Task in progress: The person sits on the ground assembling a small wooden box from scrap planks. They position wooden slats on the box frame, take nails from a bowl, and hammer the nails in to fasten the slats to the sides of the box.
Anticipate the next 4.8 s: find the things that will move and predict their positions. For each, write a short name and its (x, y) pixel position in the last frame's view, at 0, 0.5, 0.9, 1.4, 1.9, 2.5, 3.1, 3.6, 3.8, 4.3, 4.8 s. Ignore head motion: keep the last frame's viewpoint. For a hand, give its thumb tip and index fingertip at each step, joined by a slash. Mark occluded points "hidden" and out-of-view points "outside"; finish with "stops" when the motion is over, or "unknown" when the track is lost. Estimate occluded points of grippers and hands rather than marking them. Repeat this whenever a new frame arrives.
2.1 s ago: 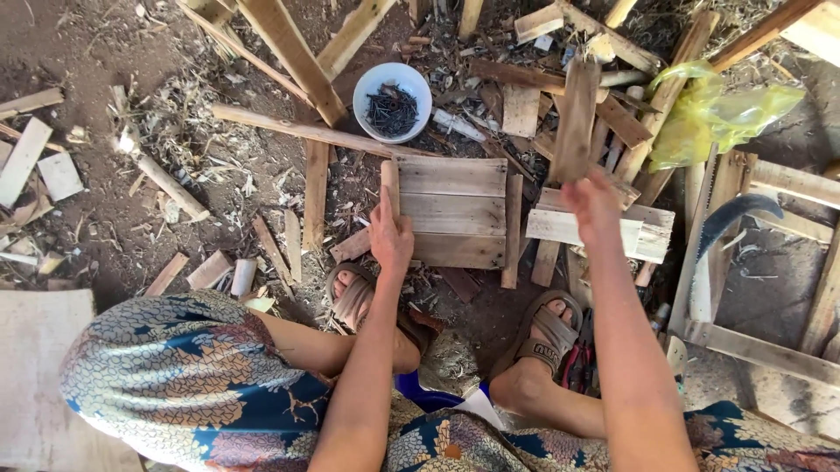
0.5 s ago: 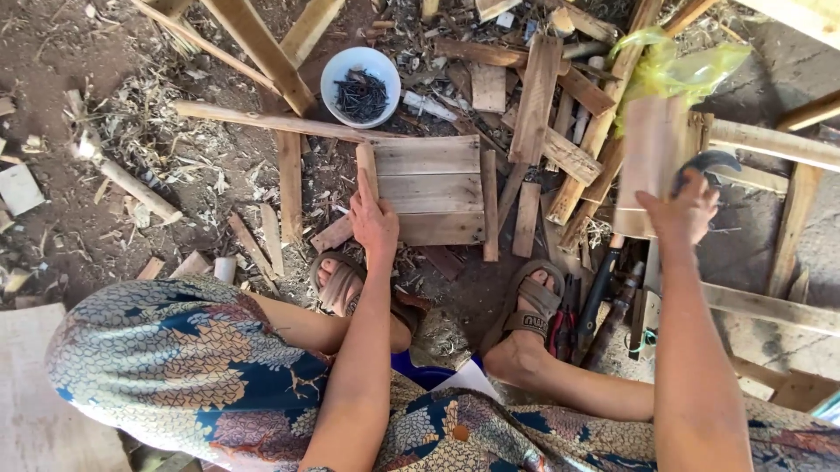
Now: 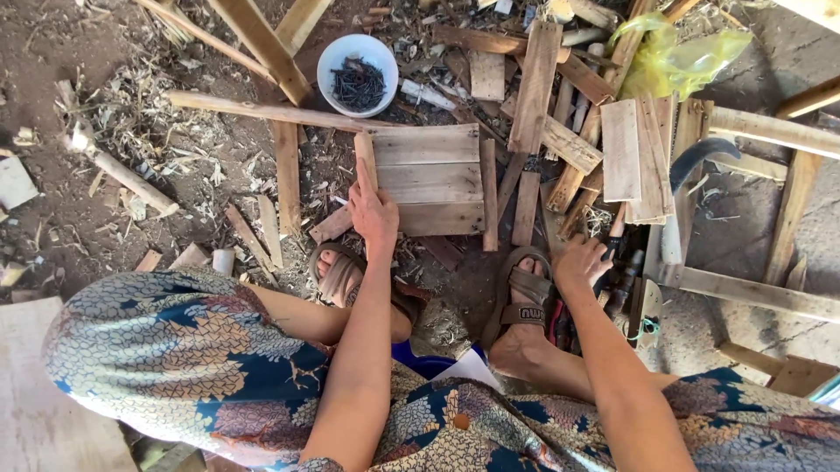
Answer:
short light wooden batten: (367, 177) (365, 181) (364, 182) (373, 179) (368, 192) (363, 189) (364, 183) (368, 181) (372, 182) (371, 182) (407, 236)
tan flat plank: (558, 229) (564, 237) (574, 256) stops
long rough wooden pole: (282, 114) (282, 114) (282, 114) (282, 114) (282, 114) (282, 114) (288, 139) (300, 172) stops
orange-brown wooden slat: (287, 177) (287, 177) (287, 177) (287, 177) (287, 177) (252, 169) (246, 187) stops
wide grey-brown plank: hidden hidden hidden hidden hidden hidden hidden hidden hidden (155, 104) (369, 110)
short dark brown plank: hidden hidden hidden hidden hidden hidden hidden hidden hidden (228, 132) (409, 199)
left hand: (379, 198)/(357, 164) (376, 201)/(355, 168) (375, 200)/(353, 167) (383, 202)/(359, 182) (330, 214)/(329, 203) (247, 224)/(195, 190) (263, 110)/(270, 121) (281, 94)/(261, 68) (284, 95)/(260, 95) (194, 129)/(187, 128) (367, 153)/(352, 149)
right hand: (571, 252)/(579, 246) (560, 260)/(582, 259) (595, 271)/(593, 269) (604, 215)/(596, 208) (373, 239)/(361, 206) (359, 233)/(358, 206) (362, 231)/(355, 206) (364, 235)/(357, 204) (364, 235)/(358, 205) (370, 232)/(362, 205) (416, 202)/(427, 176)

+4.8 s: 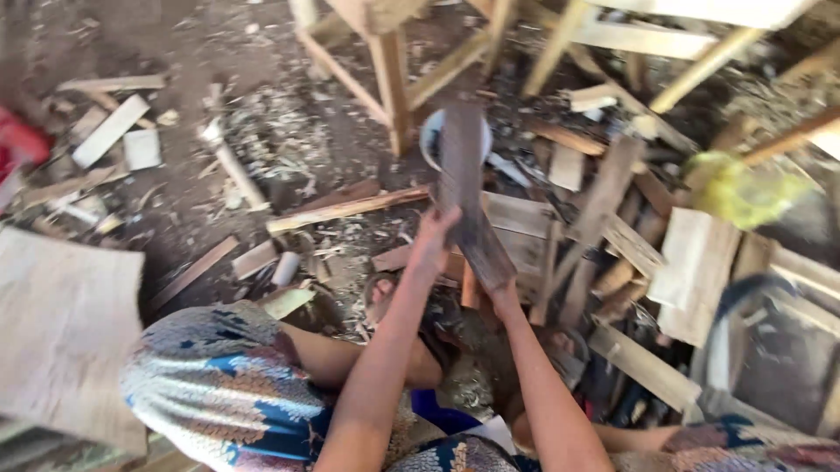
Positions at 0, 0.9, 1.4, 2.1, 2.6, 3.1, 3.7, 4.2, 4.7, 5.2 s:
short light wooden batten: (471, 282) (482, 228) (478, 224) (480, 227) (476, 227) (478, 225) (478, 225) (477, 227) (469, 219) (471, 218)
wide grey-brown plank: (461, 164) (694, 215) (694, 215) (691, 214) (627, 189) (610, 191) (607, 199) stops
short dark brown plank: (484, 249) (629, 200) (648, 185) (662, 231) (662, 231) (662, 231) (680, 223) (564, 243) (510, 222) (526, 234)
left hand: (462, 200)/(444, 193) (502, 261)/(509, 250) (499, 260)/(506, 247) (499, 267)/(506, 252) (499, 267)/(504, 251) (500, 266)/(506, 250) (490, 264)/(502, 236) (473, 259)/(468, 213) (476, 246)/(461, 211) (472, 232)/(486, 202)
right hand: (490, 254)/(504, 234) (627, 224)/(635, 218) (669, 222)/(663, 220) (719, 249)/(733, 239) (615, 224)/(622, 223) (607, 223)/(614, 226) (672, 243)/(714, 226) (570, 242)/(575, 224) (511, 221)/(511, 214) (557, 286)/(567, 280)

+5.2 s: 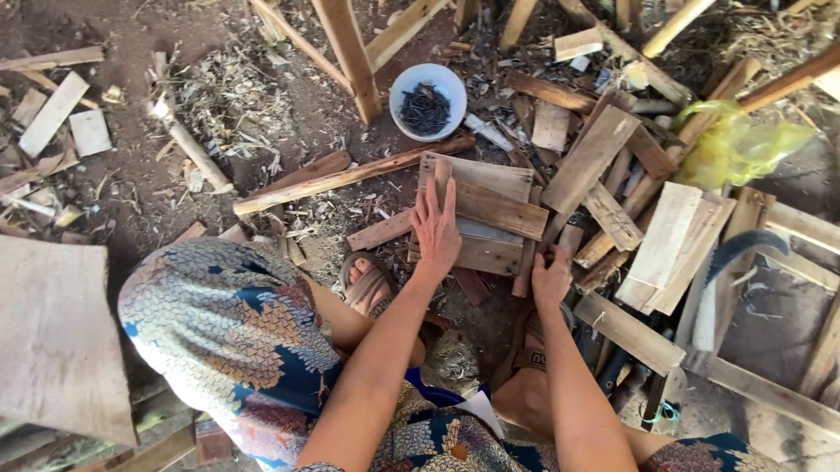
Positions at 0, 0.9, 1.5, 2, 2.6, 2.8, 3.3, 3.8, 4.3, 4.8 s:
short light wooden batten: (440, 194) (439, 201) hidden hidden hidden hidden hidden hidden (412, 242) (420, 267)
short reddish-brown wooden batten: (528, 249) (528, 249) (528, 249) (528, 249) (526, 248) (526, 248) (531, 248) (509, 244) (501, 258) (498, 256)
short dark brown plank: (499, 208) (497, 217) (484, 201) (483, 199) (484, 198) stops
left hand: (443, 209)/(453, 177) (445, 221)/(432, 183) (446, 209)/(427, 177) (436, 193)/(426, 171) (445, 208)/(445, 172) (444, 207)/(441, 170) (441, 202)/(437, 168) (442, 204)/(440, 169) (444, 206)/(445, 172) (437, 212)/(420, 169)
right hand: (539, 255)/(549, 248) (544, 234)/(556, 229) (528, 218)/(531, 215) (525, 216)/(531, 211) (537, 233)/(544, 227) (525, 239)/(539, 234) (524, 253)/(535, 248) (505, 249)/(520, 239) (509, 228)/(543, 216) (520, 217)/(537, 207)

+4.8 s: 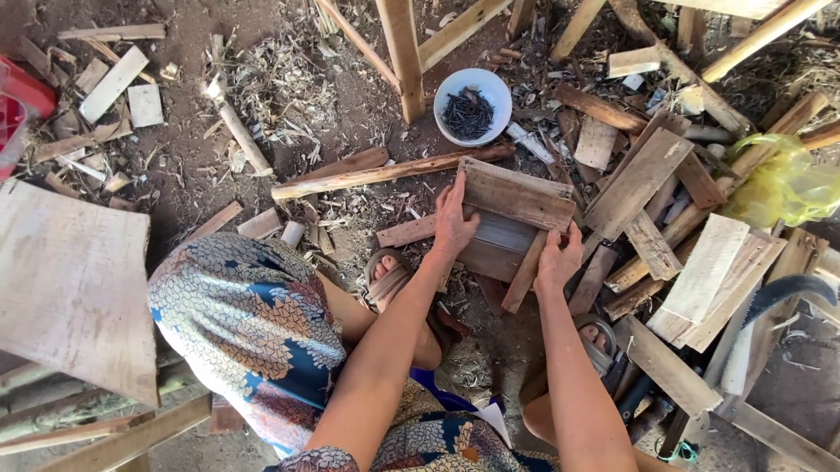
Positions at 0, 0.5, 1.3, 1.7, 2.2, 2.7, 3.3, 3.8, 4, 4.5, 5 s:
short light wooden batten: (448, 269) (447, 270) (448, 269) (448, 268) (451, 246) (451, 245) (451, 245) (451, 244) (451, 244) (454, 245) (455, 238)
left hand: (471, 216)/(460, 172) (470, 216)/(461, 177) (471, 217)/(464, 180) (471, 216)/(463, 180) (480, 177)/(470, 164) (480, 182)/(473, 168) (480, 182)/(475, 168) (480, 183)/(477, 168) (480, 181)/(477, 167) (482, 181)/(473, 165) (485, 190)/(481, 164)
right hand: (556, 232)/(575, 223) (540, 246)/(574, 217) (546, 243)/(579, 218) (546, 243)/(579, 217) (549, 238)/(582, 215) (572, 221)/(579, 209) (571, 231)/(580, 217) (569, 231)/(578, 221) (569, 230)/(578, 219) (561, 225)/(578, 217) (555, 223)/(575, 214)

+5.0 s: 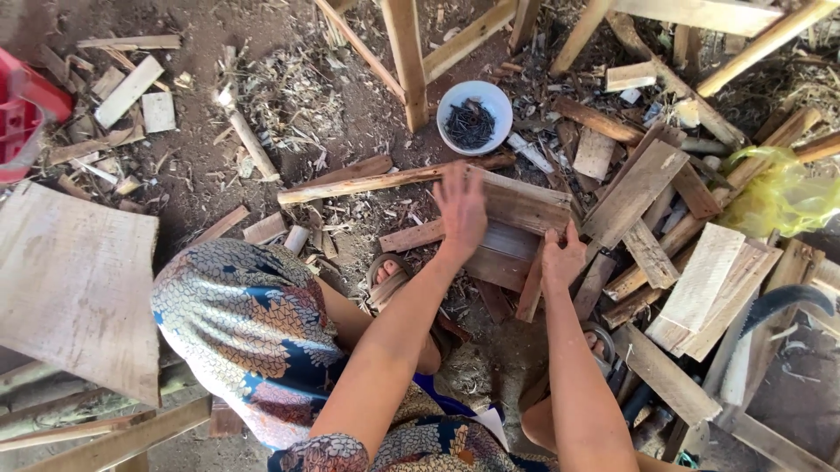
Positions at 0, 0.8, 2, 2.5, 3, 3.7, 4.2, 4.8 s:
short dark brown plank: (518, 210) (519, 209) (517, 204) (509, 200) (496, 188) (516, 203) stops
left hand: (485, 196)/(481, 170) (529, 235)/(537, 197) (547, 221)/(556, 196) (548, 221)/(540, 208) (534, 204)/(540, 188) (548, 220)/(561, 194) (545, 222)/(553, 199) (547, 221)/(552, 200)
right hand: (553, 229)/(573, 221) (555, 227)/(572, 218) (551, 222)/(571, 213) (521, 142)/(521, 141) (498, 117)/(502, 126) (578, 162)/(580, 153) (599, 240)/(607, 246) (537, 247)/(570, 230)

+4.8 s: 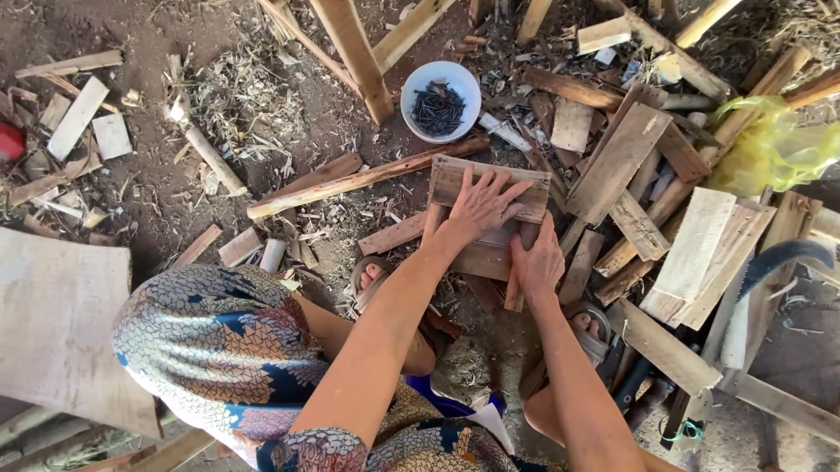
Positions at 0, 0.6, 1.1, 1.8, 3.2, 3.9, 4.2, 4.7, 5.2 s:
short dark brown plank: (490, 193) (489, 195) (489, 194) (475, 184) (465, 184) (467, 182) (485, 187) stops
left hand: (523, 207)/(526, 183) (523, 210)/(528, 181) (526, 224)/(530, 179) (516, 215)/(508, 178) (511, 206)/(505, 171) (510, 213)/(502, 179) (521, 216)/(518, 171) (523, 220)/(525, 172) (526, 222)/(530, 175)
right hand: (517, 235)/(548, 212) (517, 233)/(549, 209) (587, 215)/(584, 203) (489, 96)/(478, 87) (439, 102)/(443, 102) (449, 106)/(449, 105) (507, 118)/(509, 105) (568, 220)/(577, 217) (538, 228)/(549, 219)

